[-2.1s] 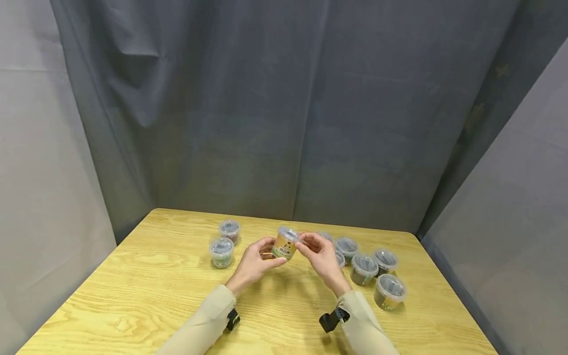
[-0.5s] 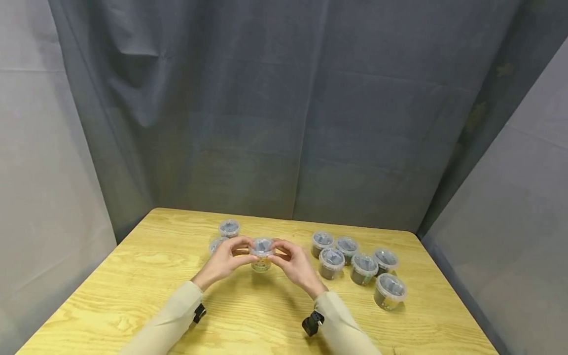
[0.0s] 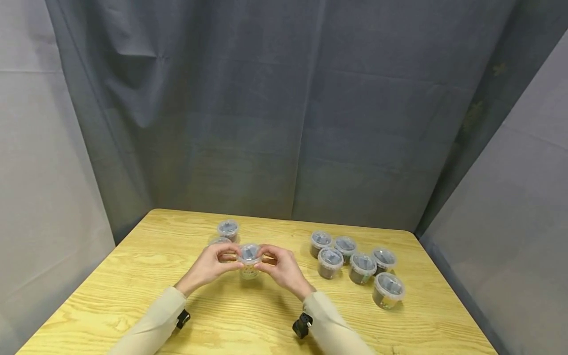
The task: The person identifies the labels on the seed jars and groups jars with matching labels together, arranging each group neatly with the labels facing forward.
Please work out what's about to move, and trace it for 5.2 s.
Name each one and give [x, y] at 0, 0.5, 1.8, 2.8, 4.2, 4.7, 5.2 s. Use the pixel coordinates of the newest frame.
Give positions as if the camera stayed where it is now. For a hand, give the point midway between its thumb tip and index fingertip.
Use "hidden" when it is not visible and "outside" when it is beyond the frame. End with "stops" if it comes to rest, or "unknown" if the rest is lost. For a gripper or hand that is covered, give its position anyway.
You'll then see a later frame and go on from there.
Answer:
orange-label seed jar: [249, 260] [233, 268] [209, 276] stops
left hand: [252, 258] [235, 267] [208, 277] [208, 277] [248, 253] [276, 254] [302, 259]
right hand: [265, 260] [250, 268] [225, 278] [224, 278] [271, 255] [303, 252] [326, 253]

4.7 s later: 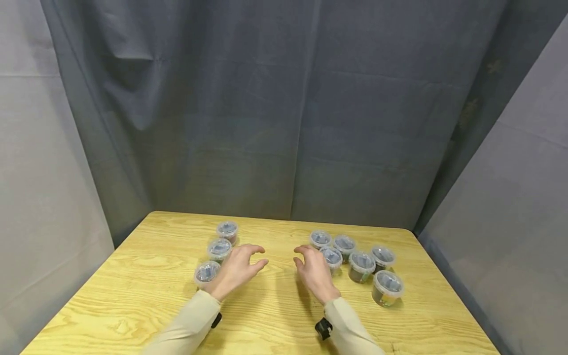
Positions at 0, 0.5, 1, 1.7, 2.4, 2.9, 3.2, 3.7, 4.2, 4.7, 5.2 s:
purple-label seed jar: [331, 260] [331, 260] [328, 261] [319, 262] [308, 258] [300, 247] [296, 245] [292, 244] [287, 244] stops
left hand: [275, 254] [301, 258] [322, 255] [323, 263] [312, 252] [303, 242] [302, 244] [297, 241] [295, 243] [292, 241] [291, 245]
right hand: [302, 252] [325, 252] [336, 251] [328, 263] [320, 258] [317, 244] [312, 242] [311, 239] [306, 240] stops

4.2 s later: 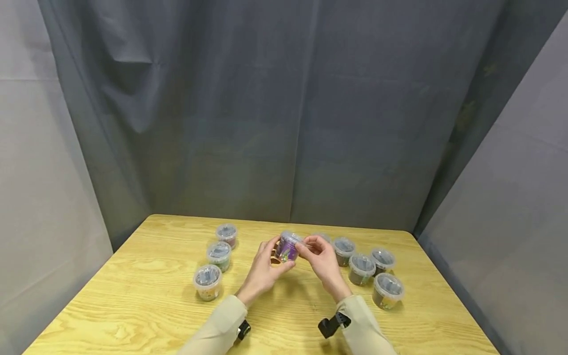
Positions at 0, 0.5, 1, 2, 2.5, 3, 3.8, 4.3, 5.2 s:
purple-label seed jar: [288, 247] [287, 245] [284, 246] [274, 249] [268, 245] [260, 241] [255, 238] stops
left hand: [295, 246] [292, 244] [291, 247] [277, 240] [269, 240] [263, 238] [258, 238] [258, 238] [286, 238]
right hand: [307, 243] [306, 241] [302, 242] [287, 246] [280, 244] [271, 242] [267, 237] [268, 236] [303, 235]

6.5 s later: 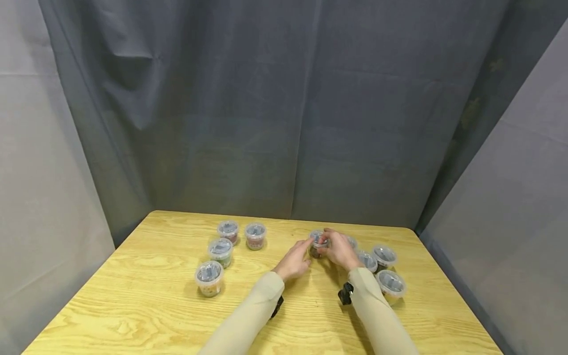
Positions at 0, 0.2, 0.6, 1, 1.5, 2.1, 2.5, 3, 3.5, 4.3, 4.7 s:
purple-label seed jar: [319, 244] [316, 244] [310, 240] [304, 243] [297, 235] [297, 232] [297, 234] [295, 232] [295, 234] [295, 235] [292, 239]
left hand: [319, 247] [318, 247] [314, 243] [308, 239] [303, 238] [302, 233] [303, 235] [301, 235] [302, 237] [299, 236] [292, 234]
right hand: [326, 246] [324, 247] [318, 244] [314, 241] [313, 231] [316, 229] [314, 229] [314, 230] [313, 231] [311, 236] [305, 241]

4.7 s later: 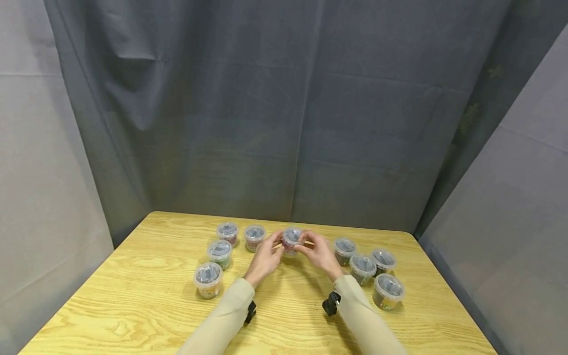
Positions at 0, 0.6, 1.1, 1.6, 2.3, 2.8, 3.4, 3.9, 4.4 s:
left hand: [292, 236] [283, 240] [283, 241] [283, 241] [288, 235] [302, 239] [330, 248] [353, 264] [354, 266]
right hand: [304, 243] [296, 242] [295, 241] [295, 241] [315, 238] [340, 243] [369, 249] [378, 255] [373, 255]

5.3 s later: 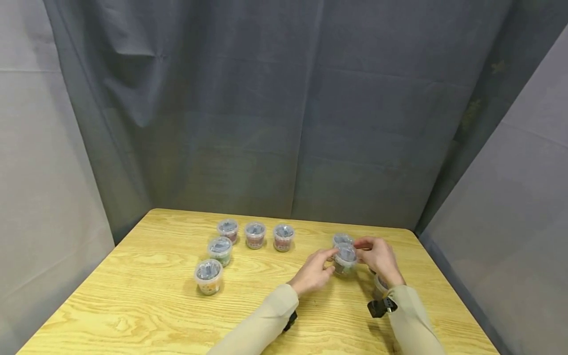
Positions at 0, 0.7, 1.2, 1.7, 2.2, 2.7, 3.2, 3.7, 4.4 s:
teal-label seed jar: [345, 258] [325, 251] [315, 248] [312, 241] [309, 239] [303, 241] [295, 243] [295, 244] [287, 248]
left hand: [343, 255] [330, 242] [319, 237] [314, 242] [312, 241] [306, 243] [303, 247] [300, 245] [289, 245]
right hand: [361, 245] [342, 238] [331, 247] [328, 239] [327, 235] [321, 237] [313, 241] [313, 241] [304, 247]

